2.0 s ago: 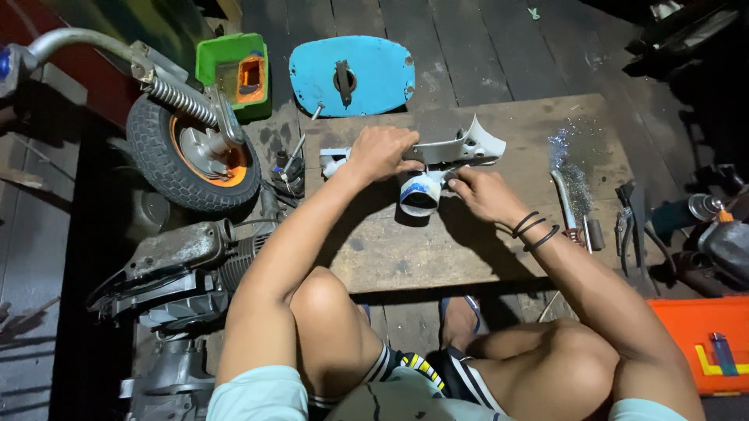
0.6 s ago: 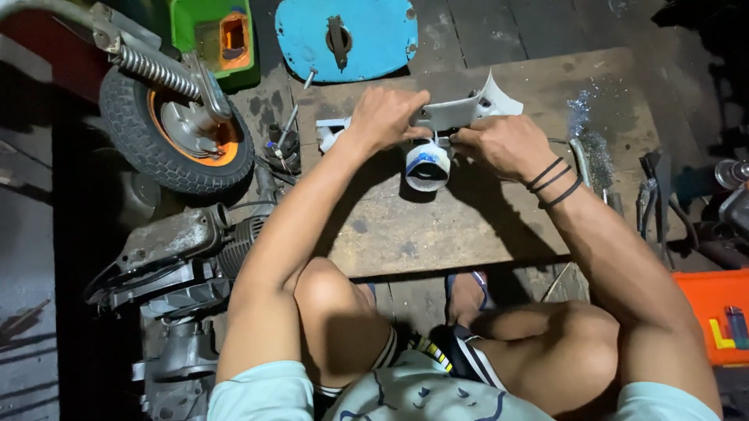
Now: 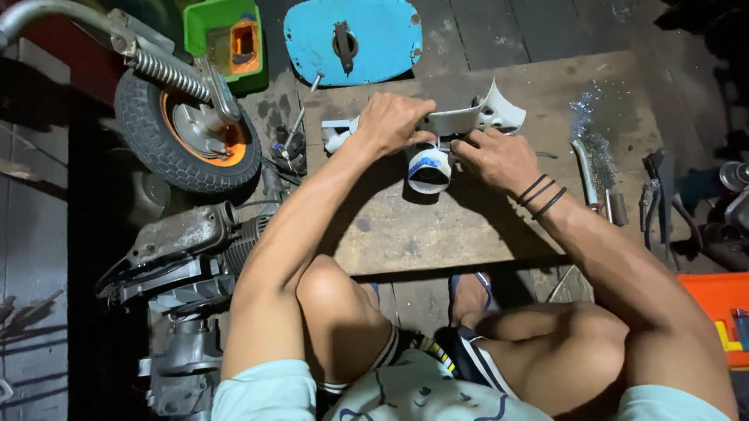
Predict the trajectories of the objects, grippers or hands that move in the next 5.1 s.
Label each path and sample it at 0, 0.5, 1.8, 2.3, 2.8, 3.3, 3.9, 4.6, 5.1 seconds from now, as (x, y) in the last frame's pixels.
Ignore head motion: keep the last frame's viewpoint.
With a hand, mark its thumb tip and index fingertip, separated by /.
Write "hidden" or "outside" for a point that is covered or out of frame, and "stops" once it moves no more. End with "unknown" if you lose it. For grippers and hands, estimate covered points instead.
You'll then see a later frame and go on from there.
white scooter handlebar housing: (428, 136) (429, 132) (434, 127) (432, 131) (432, 118) (432, 112) (426, 141) (430, 118) (429, 127)
dark flat metal file: (499, 150) (485, 155) (490, 149) (561, 130) (510, 157) (497, 164) (490, 180) (524, 133) (495, 136)
left hand: (429, 139)/(433, 111) (429, 135)/(431, 108) (434, 130)/(419, 105) (434, 132)/(415, 114) (429, 117)/(428, 80) (423, 108)/(428, 67) (407, 142)/(410, 125) (409, 112)/(415, 73) (402, 120)/(410, 86)
right hand: (457, 155)/(464, 151) (456, 151)/(465, 146) (470, 147)/(459, 128) (576, 95)/(568, 93) (495, 163)/(494, 134) (479, 168)/(476, 154) (474, 186)/(446, 150) (500, 132)/(500, 116) (477, 143)/(485, 130)

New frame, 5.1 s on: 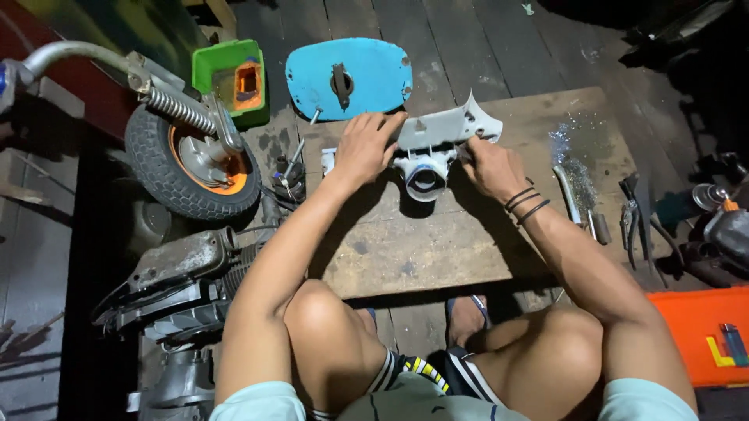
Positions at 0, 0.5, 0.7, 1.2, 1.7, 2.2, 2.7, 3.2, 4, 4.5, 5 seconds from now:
white scooter handlebar housing: (421, 152) (422, 156) (423, 159) (429, 171) (411, 169) (413, 170) (429, 173) (424, 173) (421, 206) (419, 205) (409, 202)
dark flat metal file: (482, 160) (502, 161) (505, 163) (505, 163) (508, 160) (504, 153) (493, 167) (485, 178) (474, 182) (473, 183) (477, 163)
left hand: (396, 146)/(403, 116) (400, 148)/(393, 130) (400, 153)/(388, 139) (418, 180)/(408, 171) (412, 180)/(400, 174) (413, 177)/(400, 175) (439, 184)/(425, 183) (438, 166)/(420, 153) (432, 209)/(411, 180) (423, 165)/(417, 137) (400, 142)/(397, 138)
right hand: (466, 167)/(473, 155) (475, 169)/(460, 155) (474, 177)/(464, 160) (476, 160)/(485, 168) (492, 165)/(491, 151) (487, 149)/(491, 148) (459, 159)/(474, 180) (454, 165)/(470, 177) (450, 189)/(459, 181) (447, 186)/(456, 178) (455, 156)/(458, 157)

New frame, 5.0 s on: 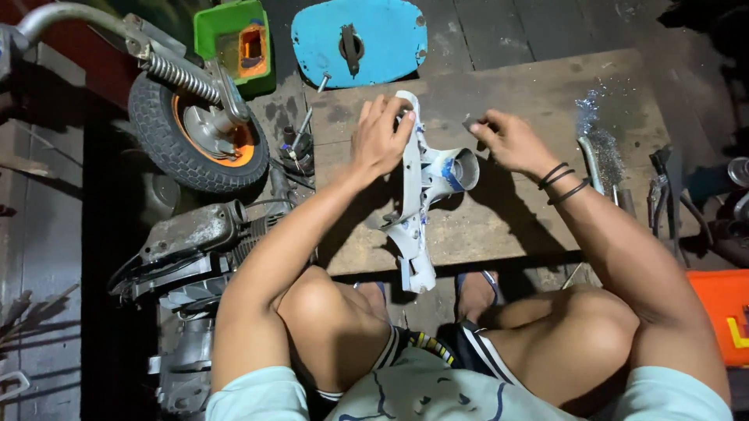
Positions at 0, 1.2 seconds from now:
left hand: (412, 114)/(409, 110) (430, 112)/(417, 89)
right hand: (471, 130)/(474, 131) (465, 116)/(473, 115)

